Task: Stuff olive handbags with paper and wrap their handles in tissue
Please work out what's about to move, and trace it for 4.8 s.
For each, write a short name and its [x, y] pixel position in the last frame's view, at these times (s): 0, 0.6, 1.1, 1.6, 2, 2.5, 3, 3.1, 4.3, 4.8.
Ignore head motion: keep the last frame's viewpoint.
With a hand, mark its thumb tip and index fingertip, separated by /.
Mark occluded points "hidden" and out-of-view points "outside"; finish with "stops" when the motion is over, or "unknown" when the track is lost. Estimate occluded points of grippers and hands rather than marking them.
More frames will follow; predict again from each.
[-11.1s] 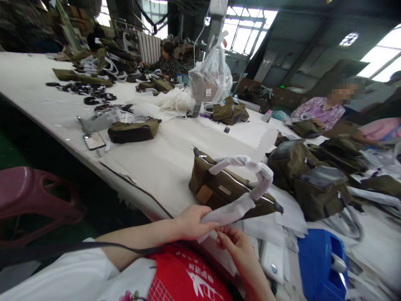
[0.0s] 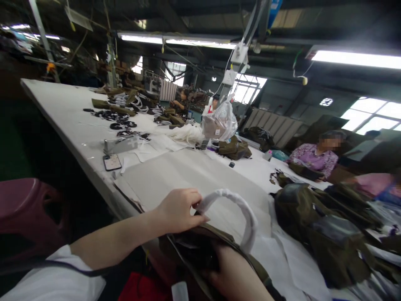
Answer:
olive handbag: [210, 263] [203, 252] [196, 242] [217, 269] [198, 259] [217, 243] [222, 239] [223, 241] [183, 201] [138, 151]
white tissue strip: [232, 198] [240, 212] [226, 192] [225, 213] [222, 203] [224, 186] [241, 186] [243, 189] [185, 254] [155, 175]
left hand: [208, 219]/[198, 210] [204, 248]/[220, 203] [189, 181]/[187, 205] [199, 255]/[206, 235] [215, 221]/[208, 225] [197, 226]/[196, 229] [196, 220]/[193, 220] [196, 217]/[189, 215] [164, 181]/[167, 181] [122, 148]/[124, 143]
right hand: [217, 268]/[203, 243] [224, 229]/[209, 220] [212, 235]/[206, 229] [217, 260]/[207, 247] [214, 252]/[213, 236] [212, 218]/[214, 226] [228, 218]/[227, 225] [231, 219]/[230, 227] [254, 254]/[256, 237] unknown

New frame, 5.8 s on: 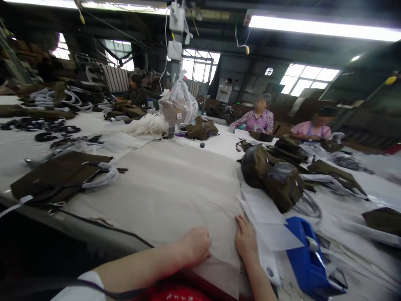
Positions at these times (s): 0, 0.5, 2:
beige stuffing paper sheet: [175, 196] [180, 203] [183, 197]
left hand: [209, 254]/[207, 247] [216, 266]/[216, 269] [196, 215]/[198, 218]
right hand: [240, 227]/[236, 217] [253, 228]/[244, 225] [233, 234]/[229, 240]

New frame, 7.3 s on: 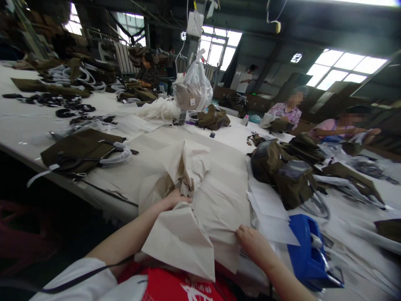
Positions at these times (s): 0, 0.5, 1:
right hand: [244, 237]/[238, 239] [243, 217]/[239, 221] [244, 255]/[236, 252]

